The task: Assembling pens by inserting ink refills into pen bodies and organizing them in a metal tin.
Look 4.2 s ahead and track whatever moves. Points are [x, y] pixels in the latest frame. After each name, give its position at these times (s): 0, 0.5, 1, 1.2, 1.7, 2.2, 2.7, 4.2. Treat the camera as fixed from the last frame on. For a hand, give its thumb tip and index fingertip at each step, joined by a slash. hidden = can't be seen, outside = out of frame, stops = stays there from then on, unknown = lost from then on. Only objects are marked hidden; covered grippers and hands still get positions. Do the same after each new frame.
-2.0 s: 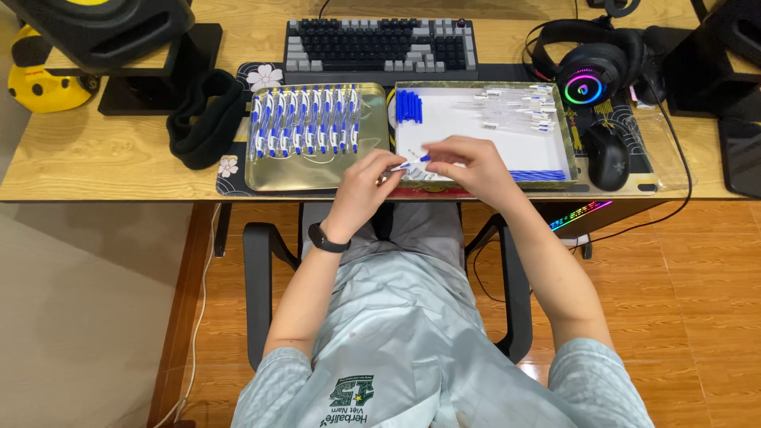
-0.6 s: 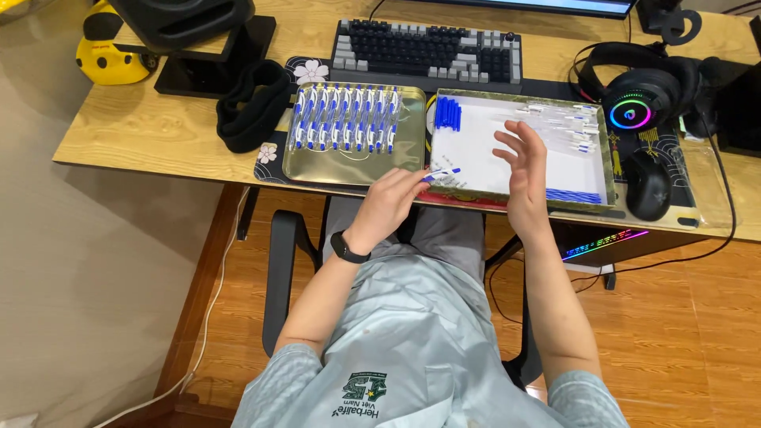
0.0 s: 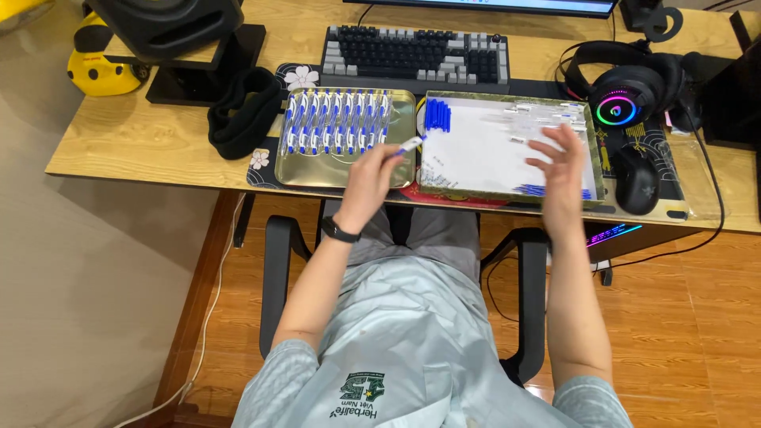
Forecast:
blue and white pen: [402, 149] [384, 103] [393, 102] [397, 118] stops
clear pen body with white clip: [536, 142] [536, 142] [536, 142] [543, 147] [524, 150] [434, 138] [418, 193] [427, 186]
left hand: [399, 162]/[403, 154] [387, 133]/[397, 123] [396, 122]/[399, 109] [415, 131]/[421, 108] [432, 148]/[440, 128] [426, 159]/[432, 140] [415, 200]/[423, 186] [428, 192]/[435, 177]
right hand: [566, 168]/[561, 122] [618, 162]/[638, 143] [538, 156]/[540, 139] [536, 156]/[540, 145] [533, 162]/[530, 144] [451, 156]/[445, 140] [451, 157]/[455, 157] [549, 198]/[549, 194]

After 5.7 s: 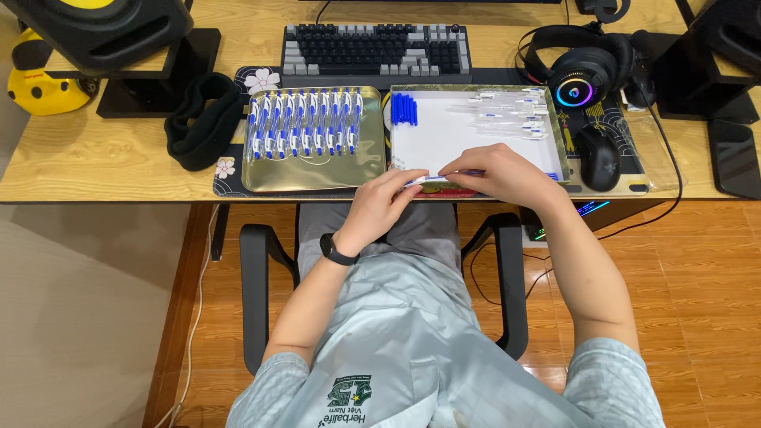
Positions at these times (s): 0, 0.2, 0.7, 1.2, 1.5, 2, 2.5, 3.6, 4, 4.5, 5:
clear pen body with white clip: [415, 182] [417, 182] [382, 175] [356, 174] [360, 182] [383, 201] [394, 210] [397, 214] [384, 200] [400, 211] [391, 203]
blue pen plunger: hidden hidden [415, 112] [417, 112] [430, 126] [452, 145] [418, 196] [415, 205] [406, 193] [419, 209] [406, 197]
left hand: [419, 187]/[429, 173] [417, 190]/[430, 173] [397, 177]/[391, 164] [369, 173]/[361, 165] [375, 179]/[367, 171] [398, 201]/[398, 184] [406, 210]/[404, 195] [409, 221]/[409, 197] [378, 205]/[386, 190] [401, 213]/[402, 209] [396, 207]/[394, 194]
right hand: [451, 178]/[440, 174] [453, 177]/[441, 173] [456, 118]/[449, 91] [422, 120]/[418, 118] [437, 131]/[437, 126] [452, 137]/[453, 114] [424, 195]/[430, 184] [421, 207]/[422, 196] [475, 179]/[467, 154] [429, 218]/[430, 160] [454, 213]/[448, 156]

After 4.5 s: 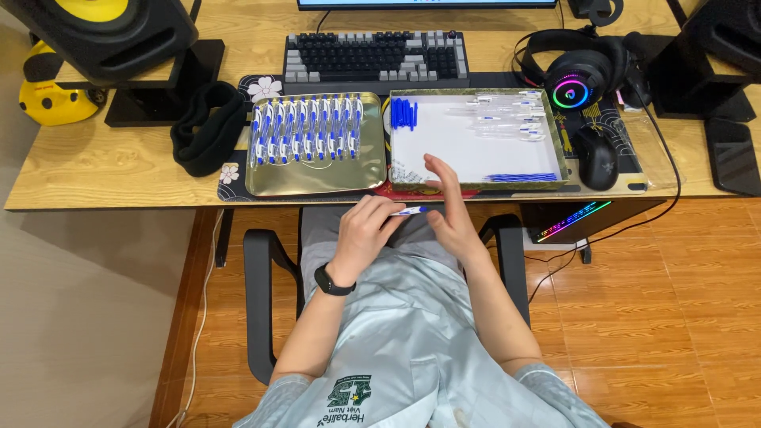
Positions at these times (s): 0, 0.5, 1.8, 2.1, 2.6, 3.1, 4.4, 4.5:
clear pen body with white clip: [402, 212] [394, 204] [415, 218] [367, 189] [346, 145] [357, 130] hidden hidden
blue pen plunger: [421, 209] [408, 198] [429, 215] [377, 182] hidden hidden hidden hidden
clear pen body with white clip: hidden hidden hidden hidden hidden [496, 128] [479, 122] [463, 117]
left hand: [403, 214]/[404, 209] [398, 207]/[396, 194] [422, 221]/[422, 208] [375, 191]/[371, 185] [354, 147]/[351, 141] [369, 141]/[366, 136] [381, 123]/[387, 118] [410, 134]/[413, 122]
right hand: [431, 217]/[431, 161] [455, 212]/[448, 156] [437, 237]/[419, 173] [482, 201]/[472, 152] [466, 195]/[463, 154] [448, 192]/[444, 168] [480, 134]/[475, 122] [460, 126]/[459, 122]

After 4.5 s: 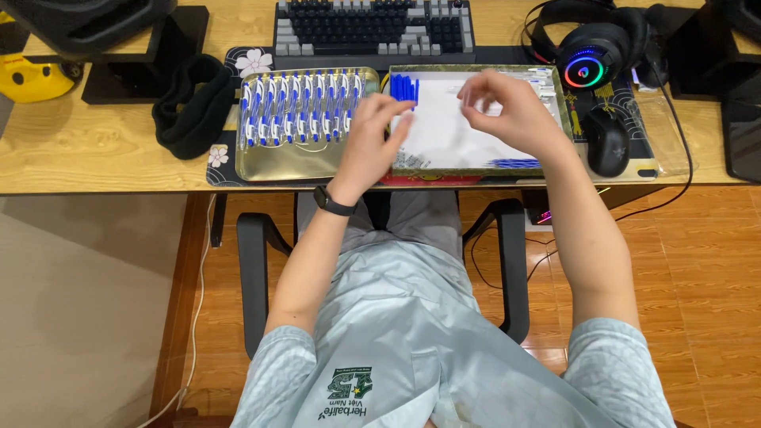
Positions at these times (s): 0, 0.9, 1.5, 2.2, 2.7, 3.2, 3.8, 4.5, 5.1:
clear pen body with white clip: [470, 101] [354, 134] [376, 144] [394, 145] [400, 146] [386, 148] [387, 151] [409, 156] [414, 158]
small metal spring: hidden hidden [423, 116] [414, 135] hidden hidden hidden hidden hidden
thin blue ink refill: hidden hidden hidden hidden hidden [518, 164] [522, 162] [477, 151] [458, 140]
left hand: [411, 119]/[414, 105] [353, 146]/[349, 129] [388, 149]/[384, 138] [397, 149]/[395, 140] [401, 152]/[398, 142] [392, 153]/[390, 145] [393, 152]/[390, 146] [423, 168]/[416, 152] [424, 165]/[420, 152]
right hand: [465, 110]/[465, 106] [411, 141]/[414, 138] [431, 124]/[423, 114] [420, 133]/[416, 128] [421, 149]/[417, 121] [522, 165]/[521, 161] [523, 166]/[523, 164] [484, 151]/[476, 148] [440, 152]/[429, 147]

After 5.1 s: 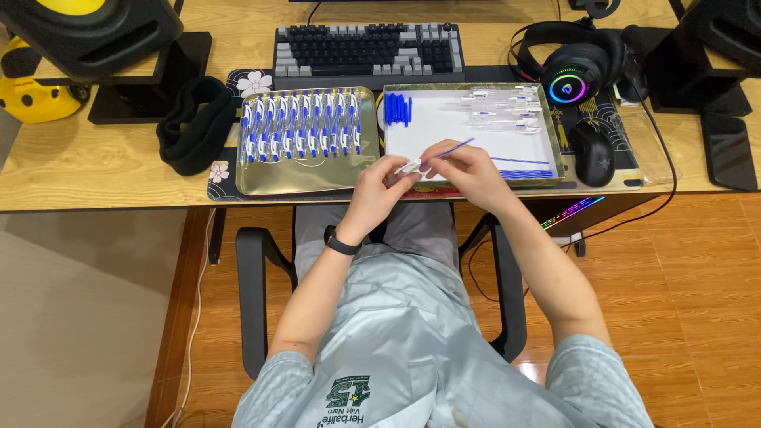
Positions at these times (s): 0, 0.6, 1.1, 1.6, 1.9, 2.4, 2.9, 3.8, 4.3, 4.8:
clear pen body with white clip: [407, 169] [402, 165] [404, 164] [374, 152] [354, 153] [353, 156] [373, 174] [382, 173] [387, 170] [393, 157]
thin blue ink refill: [448, 151] [459, 137] [452, 136] [389, 140] hidden hidden hidden hidden hidden hidden
blue pen plunger: hidden hidden [409, 110] [409, 110] [409, 110] [413, 122] [415, 134] [408, 154] [409, 158] [421, 147]
left hand: [417, 176]/[413, 164] [408, 171]/[411, 156] [408, 171]/[412, 156] [380, 159]/[378, 142] [363, 153]/[355, 145] [359, 157]/[351, 150] [387, 168]/[391, 151] [400, 166]/[400, 159] [404, 166]/[404, 158] [383, 167]/[386, 156]
right hand: [432, 163]/[421, 158] [442, 145]/[434, 140] [431, 149]/[448, 117] [463, 102]/[487, 68] [418, 126]/[413, 117] [425, 131]/[425, 131] [419, 134]/[418, 116] [412, 156]/[414, 143] [414, 154]/[414, 150] [444, 137]/[438, 125]

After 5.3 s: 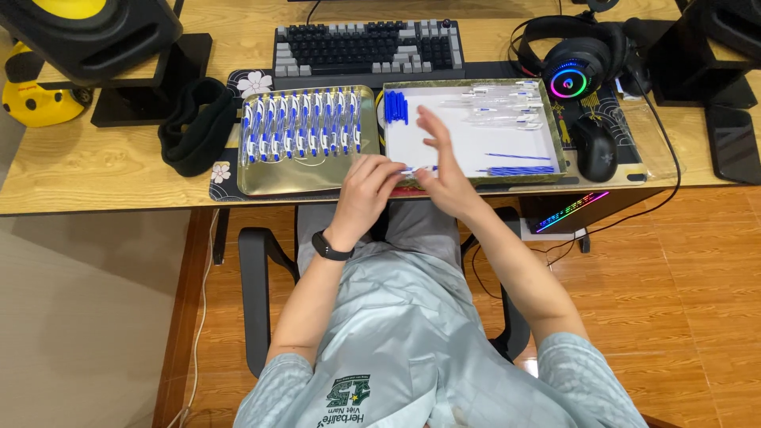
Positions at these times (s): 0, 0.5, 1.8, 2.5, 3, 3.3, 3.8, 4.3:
clear pen body with white clip: [404, 170] [403, 177] [354, 120] [362, 104] [361, 100] [361, 100] [360, 110] [360, 110]
blue pen plunger: [428, 168] hidden [362, 107] hidden hidden hidden hidden hidden
left hand: [400, 174]/[404, 167] [401, 181]/[405, 175] [346, 145]/[351, 127] [358, 125]/[361, 124] [358, 118]/[358, 118] [359, 114]/[359, 112] [394, 139]/[395, 125] [397, 167]/[401, 159]
right hand: [417, 169]/[418, 116] [416, 174]/[422, 118] [515, 138]/[526, 101] [504, 138]/[524, 107] [483, 143]/[483, 133] [504, 154]/[504, 147] [462, 113]/[464, 103] [463, 101]/[466, 106]

